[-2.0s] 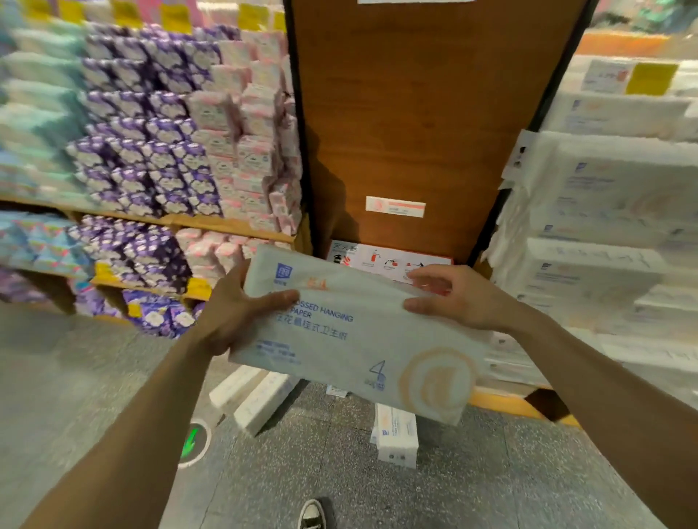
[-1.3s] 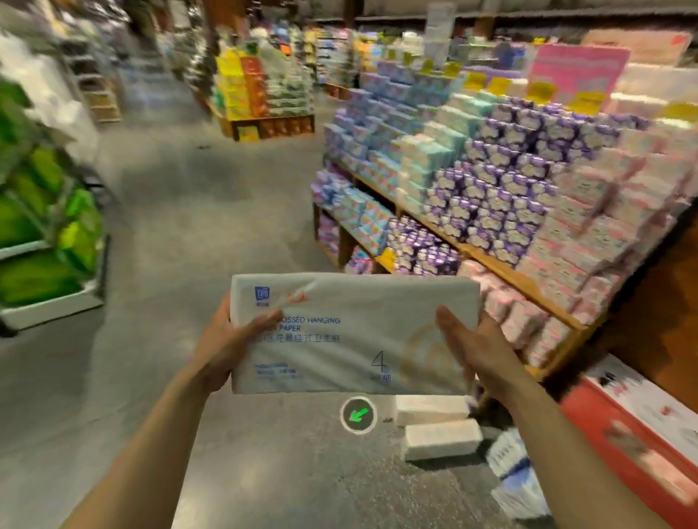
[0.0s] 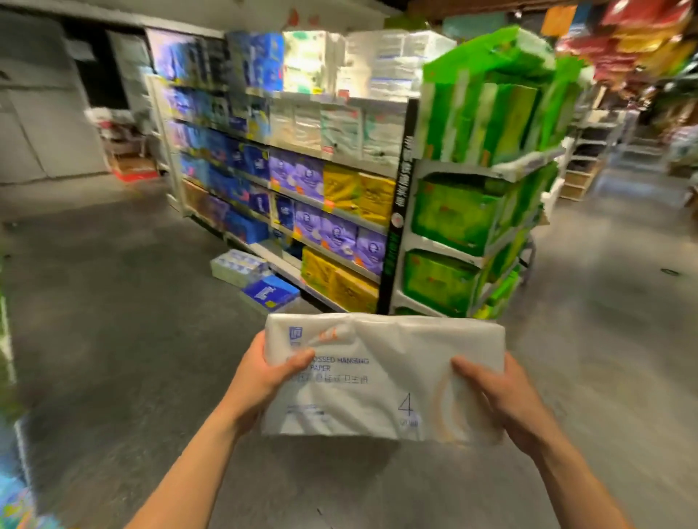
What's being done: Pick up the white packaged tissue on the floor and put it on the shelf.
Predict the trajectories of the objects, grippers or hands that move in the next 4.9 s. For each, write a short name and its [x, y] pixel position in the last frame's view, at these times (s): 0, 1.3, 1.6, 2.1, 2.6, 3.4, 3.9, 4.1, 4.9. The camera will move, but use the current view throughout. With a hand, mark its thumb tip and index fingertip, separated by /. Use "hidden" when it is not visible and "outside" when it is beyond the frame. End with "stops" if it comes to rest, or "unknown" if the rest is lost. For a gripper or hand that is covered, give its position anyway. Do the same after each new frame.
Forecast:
white tissue pack: [384, 377] [293, 92] [309, 72] [336, 71] [341, 79] [325, 77] [304, 80] hidden hidden
left hand: [315, 358]/[298, 334] [272, 87]/[267, 83] [292, 69]/[289, 65] [324, 67]/[322, 66] [329, 82]/[325, 61] [319, 84]/[322, 66] [300, 122]/[316, 114] [300, 145]/[319, 142] [282, 229]/[308, 234]
right hand: [446, 364]/[453, 351] [316, 86]/[322, 87] [328, 67]/[335, 67] [350, 65]/[356, 64] [352, 74]/[367, 58] [339, 78]/[353, 68] [311, 129]/[324, 130] [307, 157]/[320, 162] [262, 226]/[267, 261]

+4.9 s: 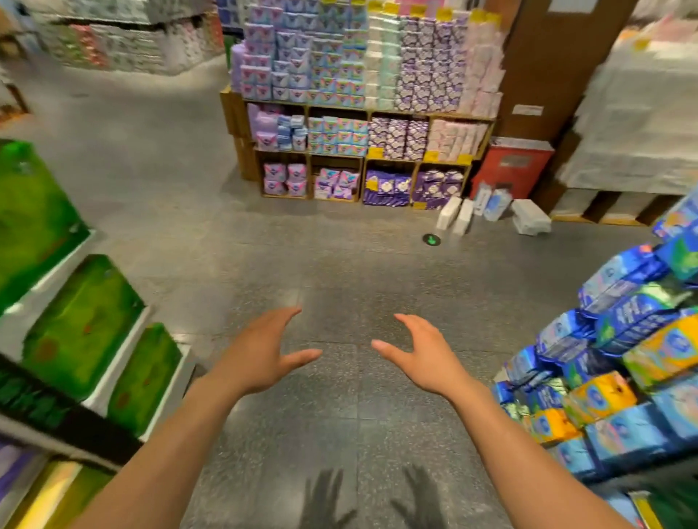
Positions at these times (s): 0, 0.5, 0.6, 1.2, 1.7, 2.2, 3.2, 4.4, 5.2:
white tissue pack: [531, 213] [531, 213] [531, 213] [531, 213] [531, 213] [531, 213] [531, 213] [550, 184] [581, 102]
left hand: [320, 352]/[301, 303] [376, 224]/[370, 206] [387, 205]/[384, 192] [497, 154]/[491, 151] [523, 125]/[516, 129] [561, 117]/[554, 122] [558, 156]/[555, 154] [546, 175]/[537, 177] [573, 91]/[554, 98]
right hand: [374, 341]/[396, 313] [414, 229]/[436, 234] [427, 212]/[448, 218] [527, 168]/[544, 174] [548, 137]/[560, 146] [583, 130]/[593, 139] [575, 164]/[586, 174] [564, 183]/[563, 190] [601, 94]/[597, 105]

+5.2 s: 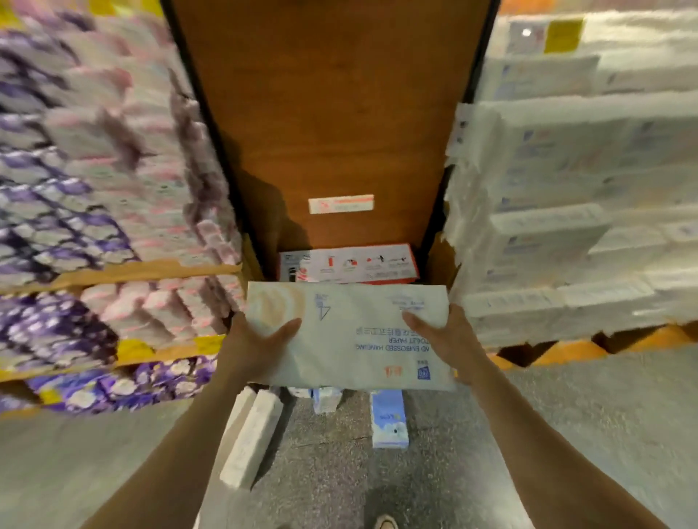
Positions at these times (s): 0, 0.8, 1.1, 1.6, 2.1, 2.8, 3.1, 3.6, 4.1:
white tissue pack: [349, 335] outside hidden hidden hidden hidden hidden hidden hidden
right hand: [406, 316]/[420, 311] outside unknown

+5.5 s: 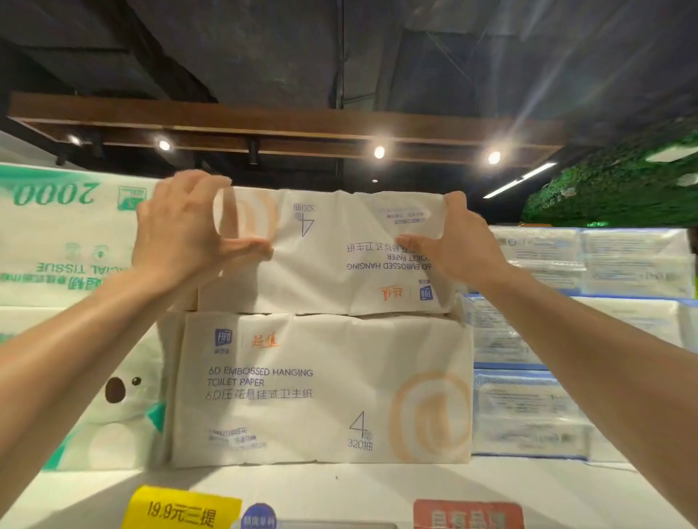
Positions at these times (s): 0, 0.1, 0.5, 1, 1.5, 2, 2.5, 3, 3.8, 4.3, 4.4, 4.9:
white tissue pack: [327, 253] [327, 255] [330, 254] [355, 268] stops
left hand: [273, 246]/[228, 183] [283, 256]/[242, 195] [273, 256]/[238, 188] [339, 332]/[307, 241] unknown
right hand: [397, 238]/[435, 206] [399, 245]/[435, 215] [401, 255]/[440, 223] [460, 326]/[488, 252] unknown

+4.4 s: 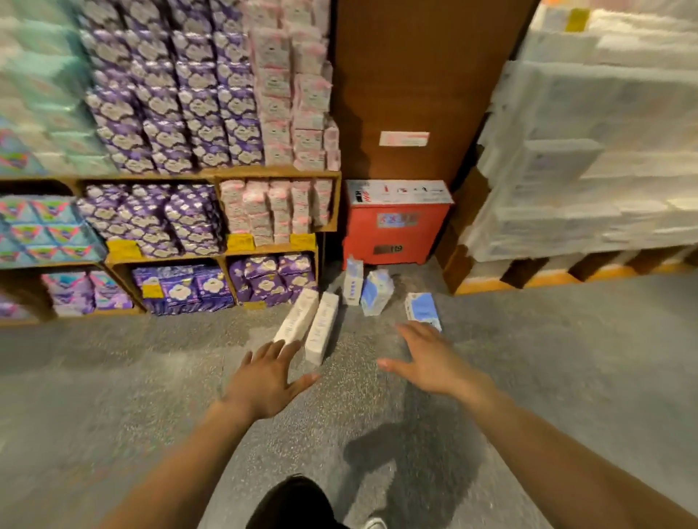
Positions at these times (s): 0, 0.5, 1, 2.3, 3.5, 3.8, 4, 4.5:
white tissue pack: [322, 327] [322, 327] [322, 327] [321, 320] [63, 420] outside hidden hidden
left hand: [317, 373]/[298, 337] [336, 250]/[313, 239] [335, 241]/[306, 246] [322, 338]/[302, 340] outside unknown
right hand: [380, 359]/[396, 319] [371, 235]/[374, 217] [351, 224]/[338, 213] [332, 306]/[322, 295] [98, 329]/[48, 295] outside unknown

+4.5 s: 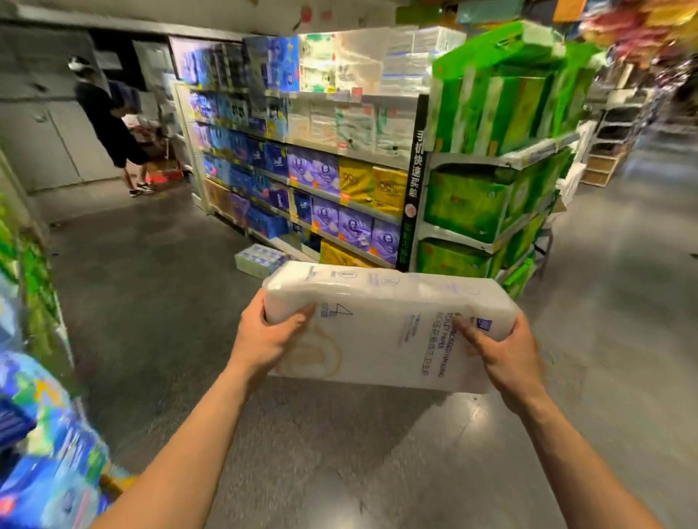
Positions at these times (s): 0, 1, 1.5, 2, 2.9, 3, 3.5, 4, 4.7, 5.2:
white tissue pack: [387, 327] [310, 144] [320, 107] [332, 67] [348, 78] [347, 79] [347, 81] [347, 81] hidden hidden
left hand: [317, 306]/[294, 283] [283, 135]/[277, 130] [298, 95]/[295, 94] [310, 55]/[310, 52] [333, 77]/[332, 70] [332, 78]/[332, 71] [330, 79]/[325, 64] [336, 105]/[346, 97] [339, 190]/[365, 191] [359, 228]/[394, 265]
right hand: [457, 325]/[482, 301] [333, 137]/[345, 135] [339, 104]/[348, 96] [346, 60]/[354, 56] [356, 72]/[359, 68] [355, 75]/[359, 69] [352, 78]/[371, 65] [342, 114]/[359, 110] [332, 196]/[349, 206] [330, 255]/[328, 291]

